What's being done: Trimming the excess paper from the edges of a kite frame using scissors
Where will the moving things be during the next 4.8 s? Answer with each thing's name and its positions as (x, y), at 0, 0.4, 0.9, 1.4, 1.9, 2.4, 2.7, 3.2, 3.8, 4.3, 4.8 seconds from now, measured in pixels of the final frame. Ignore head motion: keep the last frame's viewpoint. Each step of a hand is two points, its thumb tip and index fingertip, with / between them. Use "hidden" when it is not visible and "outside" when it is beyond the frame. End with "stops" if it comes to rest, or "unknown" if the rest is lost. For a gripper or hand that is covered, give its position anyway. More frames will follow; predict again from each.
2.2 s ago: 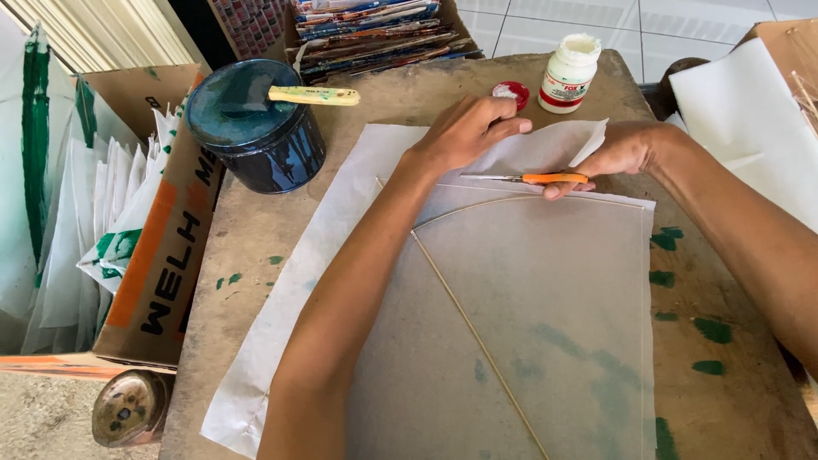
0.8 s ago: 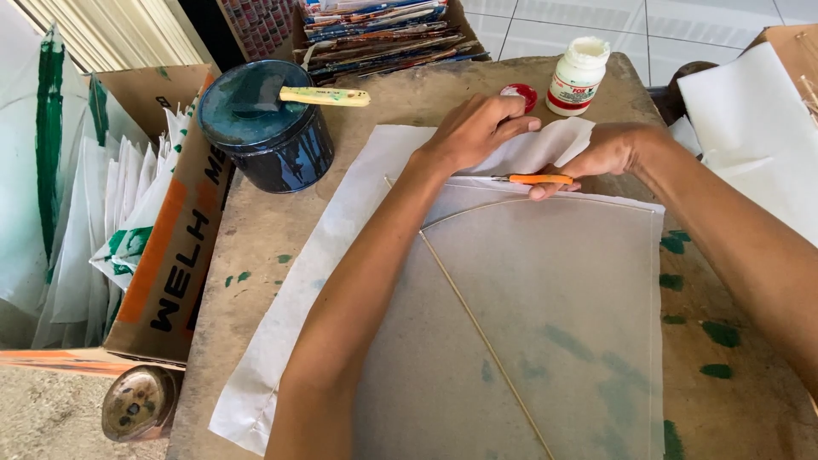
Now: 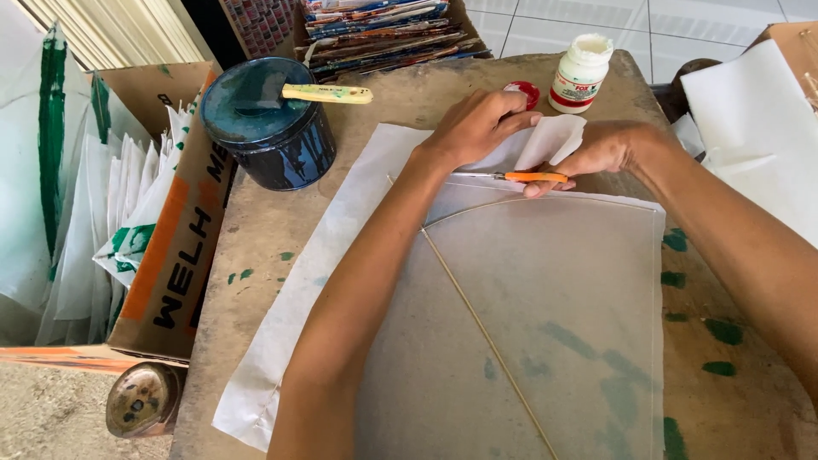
orange-handled scissors: (514, 176) (522, 179) (517, 178) (510, 177) (506, 176) (502, 175) (500, 176) (495, 175) (488, 174) (484, 173) (479, 173)
white paper offcut strip: (537, 143) (524, 145) (522, 144) (517, 142) (516, 139) (507, 138) (496, 135) (493, 128) (490, 127) stops
left hand: (538, 118)/(510, 131) (501, 103)/(449, 115) (487, 104)/(444, 118) stops
right hand: (519, 202)/(551, 193) (535, 205)/(533, 204) (529, 200)/(531, 206) (518, 202)/(544, 195) (513, 200)/(534, 199) (513, 197)/(516, 195) (513, 199)/(516, 205) (506, 198)/(514, 205) (498, 196)/(511, 200) (496, 195)/(506, 201) (491, 193)/(503, 200)

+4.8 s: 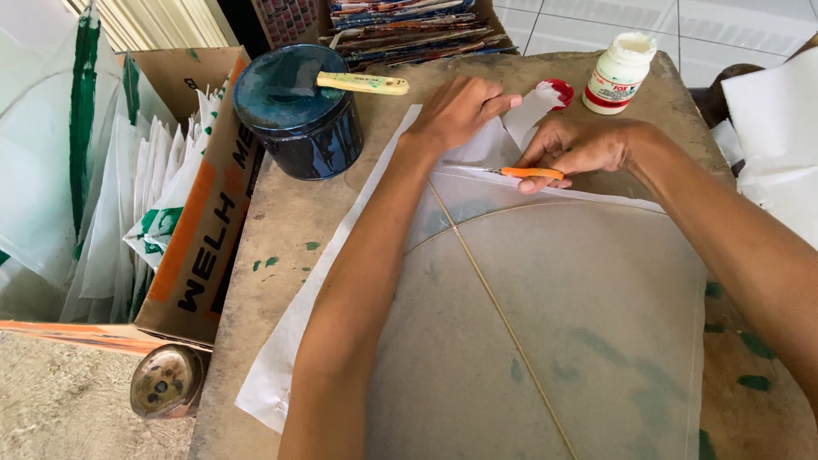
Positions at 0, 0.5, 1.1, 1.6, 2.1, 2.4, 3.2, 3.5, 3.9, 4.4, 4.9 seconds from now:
orange-handled scissors: (509, 171) (502, 171) (496, 169) (493, 169) (489, 169) (488, 168) (484, 169) (483, 167) (475, 165) (471, 163) (469, 163)
white paper offcut strip: (516, 124) (516, 121) (515, 122) (514, 122) (512, 122) (512, 121) (500, 123) (495, 122) (486, 125) (483, 122) (480, 121)
left hand: (519, 98)/(473, 112) (520, 97)/(473, 110) (520, 97)/(475, 112) (521, 98)/(473, 109) (522, 97)/(476, 112) (520, 96)/(476, 112) (497, 81)/(451, 112) (492, 77)/(441, 104) (491, 73)/(444, 100) (496, 73)/(447, 91) (494, 73)/(449, 93)
right hand: (521, 193)/(532, 200) (511, 194)/(518, 200) (505, 194)/(507, 198) (502, 193)/(510, 198) (495, 192)/(505, 199) (496, 191)/(503, 199) (493, 194)/(499, 199) (491, 191)/(500, 197) (482, 187)/(500, 194) (481, 185)/(493, 195) (475, 184)/(497, 195)

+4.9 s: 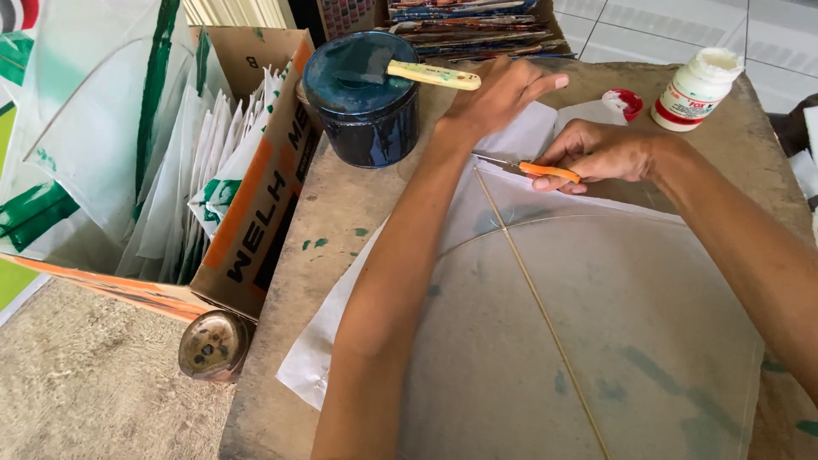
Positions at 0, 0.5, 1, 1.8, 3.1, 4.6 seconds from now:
orange-handled scissors: (528, 167) (528, 168) (523, 166) (512, 162) (498, 158) (650, 162)
white paper offcut strip: (543, 125) (545, 125) (536, 122) (523, 122) (516, 116) (538, 113)
left hand: (566, 77)/(515, 94) (555, 67)/(504, 95) (524, 71)/(489, 91) (530, 64)/(501, 93) (530, 57)/(491, 94) (506, 124)/(517, 86)
right hand: (533, 189)/(553, 203) (534, 192)/(549, 205) (528, 189)/(538, 203) (517, 184)/(515, 193) (502, 179)/(505, 191) (648, 185)/(656, 196)

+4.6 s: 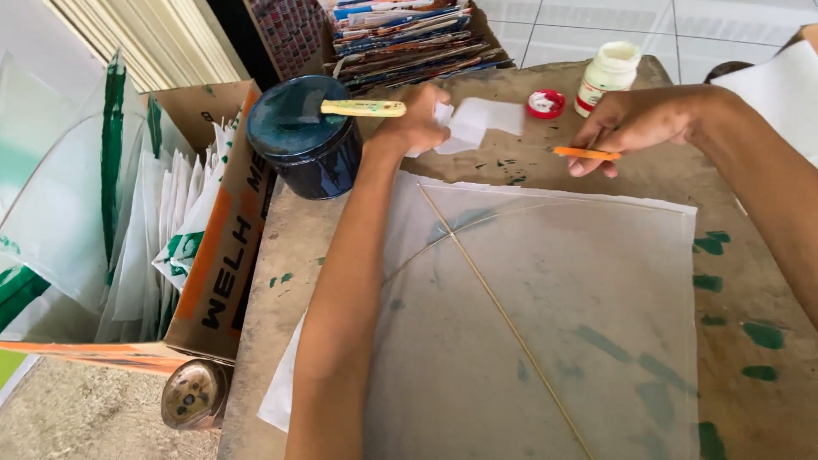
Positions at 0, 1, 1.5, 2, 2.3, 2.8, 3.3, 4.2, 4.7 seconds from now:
orange-handled scissors: (571, 152) (782, 104) outside outside outside outside outside (457, 155) (433, 162)
white paper kite with bamboo frame: (515, 332) (515, 332) (515, 332) (515, 332) (515, 332) (515, 332) (515, 332) (556, 353) (541, 344)
white paper offcut strip: (470, 123) (704, 127) (789, 171) hidden hidden hidden hidden hidden hidden
left hand: (442, 138)/(448, 101) (727, 133)/(734, 131) outside/(815, 164) (764, 181)/(742, 175) (754, 168)/(745, 169) (767, 170)/(727, 179) (703, 162)/(737, 151) (415, 198)/(398, 193) (400, 199)/(390, 185)
right hand: (572, 173)/(583, 181) (738, 117)/(730, 139) outside/(802, 168) (797, 186)/(797, 173) (802, 177)/(810, 160) (798, 169)/(805, 156) (783, 170)/(791, 161) (463, 184)/(460, 150) (435, 191)/(434, 158)

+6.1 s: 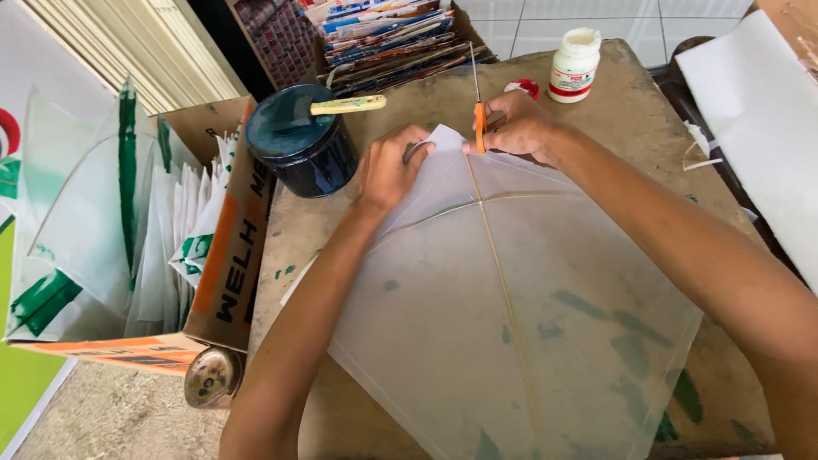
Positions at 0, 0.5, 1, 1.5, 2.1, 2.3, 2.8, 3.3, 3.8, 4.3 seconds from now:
orange-handled scissors: (479, 111) (526, 120) (553, 115) (600, 117) (604, 118) (609, 116) (609, 138) (608, 142) (681, 157) (690, 167)
white paper kite with bamboo frame: (507, 300) (470, 303) (470, 305) (484, 296) (484, 293) stops
left hand: (429, 143)/(429, 137) (486, 134)/(490, 125) (532, 142)/(536, 133) (580, 135)/(577, 136) (575, 147)/(567, 149) (587, 143)/(564, 154) (582, 146)/(570, 149) (587, 150)/(570, 148) (588, 142)/(571, 149) (601, 147)/(579, 150)
right hand: (463, 151)/(473, 128) (513, 162)/(519, 138) (537, 160)/(544, 133) (583, 160)/(589, 134) (593, 160)/(592, 135) (589, 158)/(599, 136) (595, 188)/(610, 150) (594, 188)/(610, 152) (685, 192)/(689, 192) (710, 199)/(701, 201)

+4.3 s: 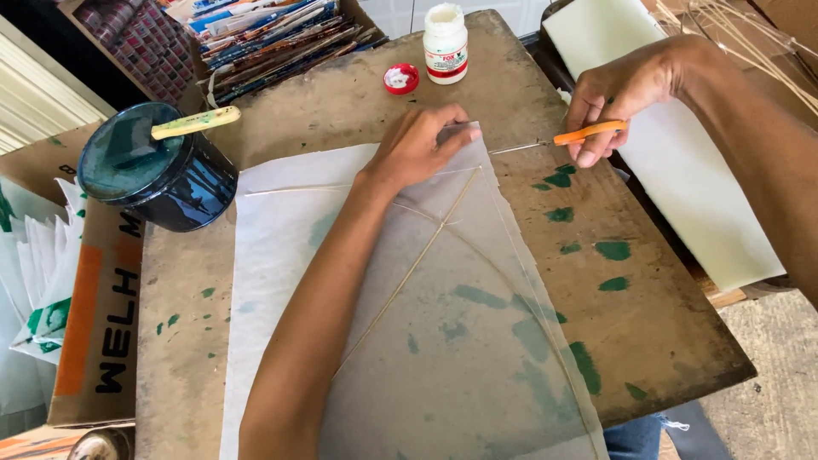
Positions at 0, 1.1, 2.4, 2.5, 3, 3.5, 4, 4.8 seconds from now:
orange-handled scissors: (565, 138) (525, 136) (527, 135) (526, 135) (526, 136) (524, 135) (521, 139) (515, 140)
right hand: (585, 168)/(581, 169) (543, 162)/(561, 156) (547, 162)/(563, 153) (548, 162)/(557, 156) (547, 165)/(561, 155) (546, 164)/(558, 158) (542, 167)/(556, 161) (536, 168)/(545, 161)

